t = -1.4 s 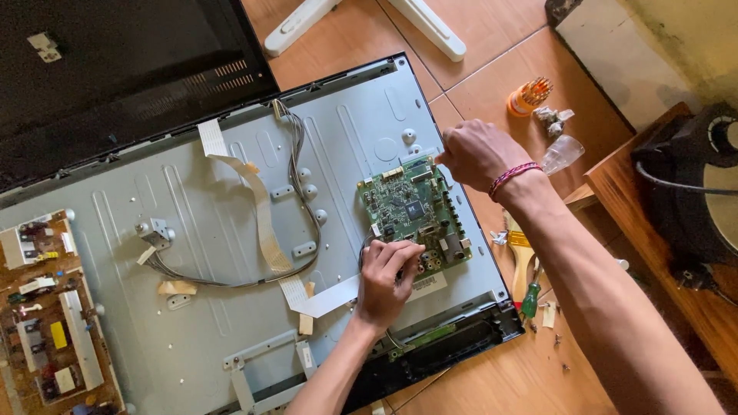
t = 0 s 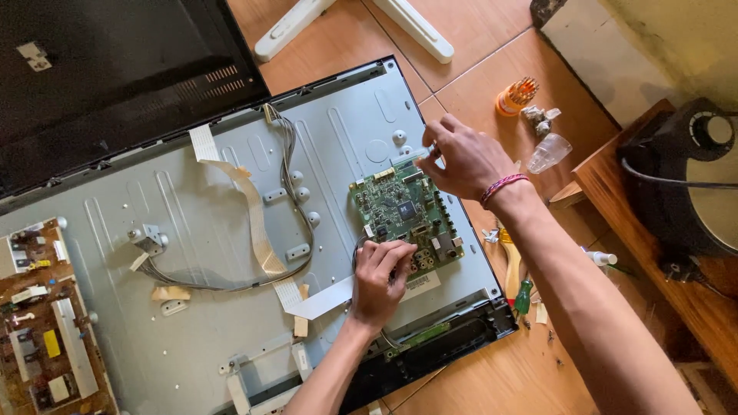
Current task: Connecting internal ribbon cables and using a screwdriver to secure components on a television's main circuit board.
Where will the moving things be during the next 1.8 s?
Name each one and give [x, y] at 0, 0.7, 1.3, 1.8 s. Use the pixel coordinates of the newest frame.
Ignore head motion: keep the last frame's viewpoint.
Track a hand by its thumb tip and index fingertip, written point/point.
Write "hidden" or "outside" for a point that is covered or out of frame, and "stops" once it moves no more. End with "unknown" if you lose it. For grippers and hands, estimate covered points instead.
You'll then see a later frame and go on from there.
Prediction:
small thin screwdriver: [431, 152] [442, 146] [429, 169] [421, 173]
right hand: [427, 161]/[429, 146] [448, 145]/[441, 134] [430, 169]/[430, 168] [426, 171]/[427, 170]

